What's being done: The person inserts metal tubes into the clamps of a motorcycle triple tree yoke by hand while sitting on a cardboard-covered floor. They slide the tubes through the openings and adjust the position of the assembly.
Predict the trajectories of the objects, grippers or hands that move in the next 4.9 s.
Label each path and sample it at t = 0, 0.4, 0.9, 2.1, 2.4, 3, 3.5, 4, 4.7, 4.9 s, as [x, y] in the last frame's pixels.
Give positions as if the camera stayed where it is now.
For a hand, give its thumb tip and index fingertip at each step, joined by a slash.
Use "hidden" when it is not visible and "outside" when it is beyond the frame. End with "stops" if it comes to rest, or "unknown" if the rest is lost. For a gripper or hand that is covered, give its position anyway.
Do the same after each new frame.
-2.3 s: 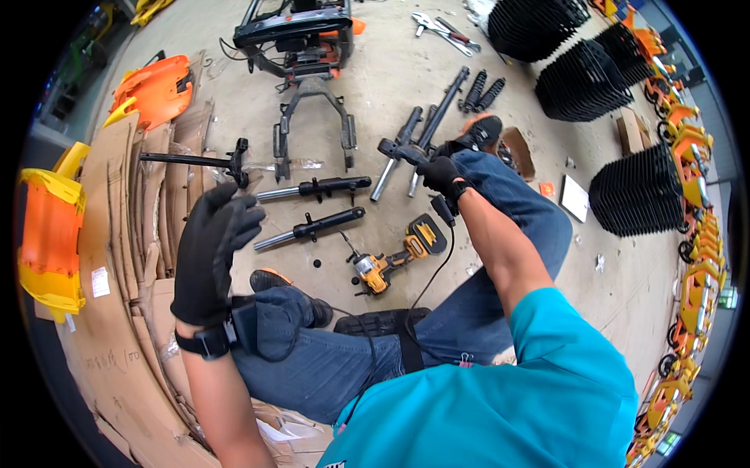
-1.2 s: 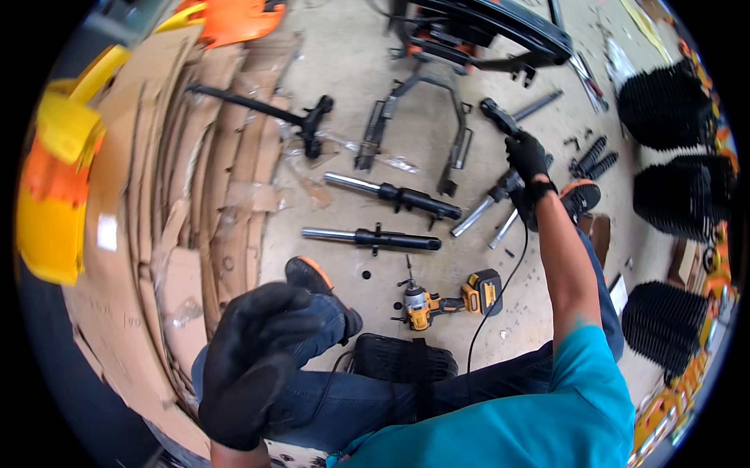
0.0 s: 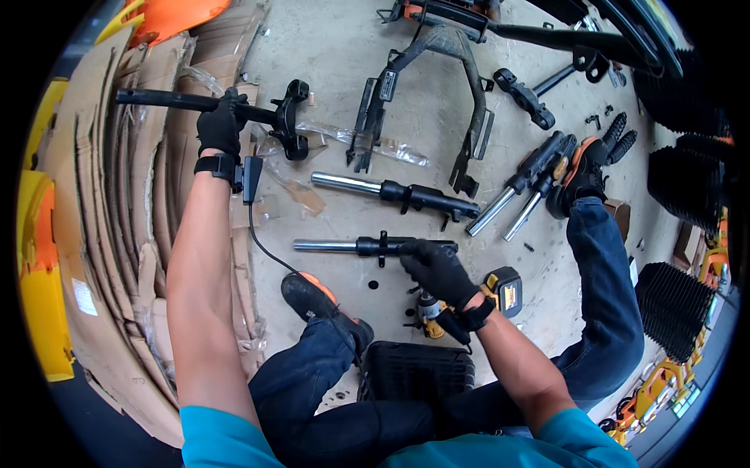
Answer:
black triple tree yoke with long stem: [258, 115] [216, 224] outside [206, 443] outside [235, 456] [250, 449] outside outside [247, 460]
worn fork tube with orange mark: [540, 190] [540, 190] [540, 190] [544, 195] [576, 218] [588, 438] [541, 276] [537, 292] [523, 318] [519, 312]
left hand: [237, 95]/[236, 94] [126, 173]/[160, 157] outside/[316, 448] [195, 417]/[152, 357] [180, 447]/[194, 401] outside/[238, 449] [241, 465]/[233, 441] outside/[261, 459] outside/[227, 442] [209, 456]/[221, 413]
right hand: [405, 262]/[404, 251] [350, 295]/[326, 269] outside [539, 184]/[536, 178] [553, 219]/[554, 199] [647, 398]/[643, 382] [539, 242]/[526, 243] [539, 267]/[532, 259] [552, 324]/[550, 302] [549, 321]/[547, 302]

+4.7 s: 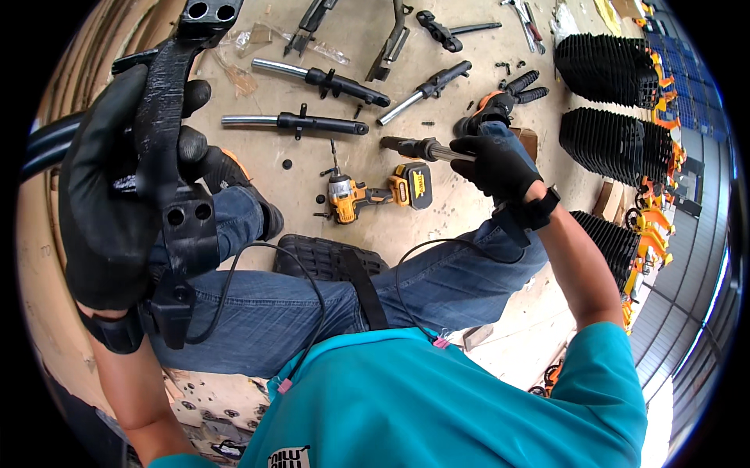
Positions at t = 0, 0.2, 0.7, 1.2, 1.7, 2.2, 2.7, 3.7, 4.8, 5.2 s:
black triple tree yoke with long stem: [150, 135] [137, 150] [123, 140] [138, 122] [141, 134] [144, 132] [143, 117] [157, 146] [116, 160] [140, 125]
worn fork tube with orange mark: [431, 150] [428, 150] [427, 144] [426, 155] [488, 116] [445, 117] [438, 113] stops
worn black and chrome fork tube: [425, 91] [425, 91] [425, 91] [425, 91] [425, 91] [425, 91] [426, 92] [450, 130] [444, 126] [444, 125]
left hand: [129, 129]/[157, 64] [102, 132]/[149, 90] [81, 138]/[132, 79] [113, 136]/[141, 52] [145, 155]/[149, 55] [110, 113]/[154, 67] [127, 114]/[155, 72] [170, 186]/[162, 96] [158, 200]/[118, 135] [102, 136]/[133, 82]
right hand: [462, 166]/[457, 153] [459, 166]/[454, 155] [459, 160]/[459, 148] [445, 171]/[446, 160] [502, 134]/[501, 123] [411, 142]/[421, 132] [395, 112]/[401, 125] [490, 138]/[483, 128] [466, 133]/[467, 127] [468, 129]/[472, 123]

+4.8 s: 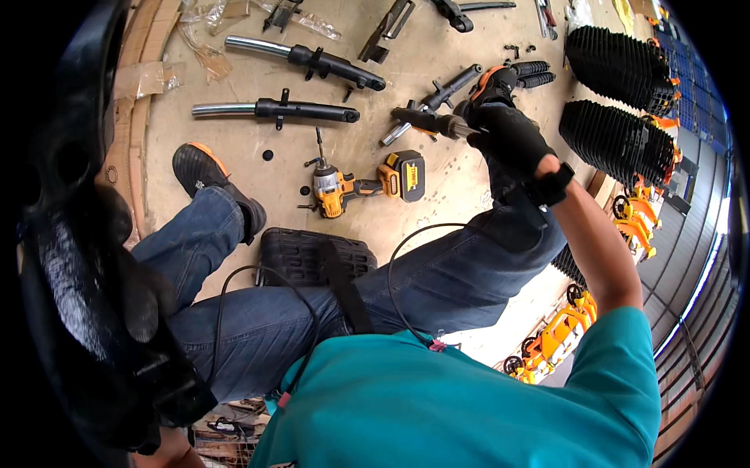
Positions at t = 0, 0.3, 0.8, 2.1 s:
black triple tree yoke with long stem: [70, 269] [79, 227] [97, 282] [90, 207]
worn black and chrome fork tube: [451, 126] [457, 134] [456, 158] [439, 73]
left hand: [133, 311]/[63, 220] [45, 273]/[56, 160] [160, 313]/[58, 205] [47, 191]/[109, 122]
right hand: [474, 135]/[475, 128] [477, 132]/[482, 123] [474, 150]/[477, 146] [396, 90]/[401, 103]

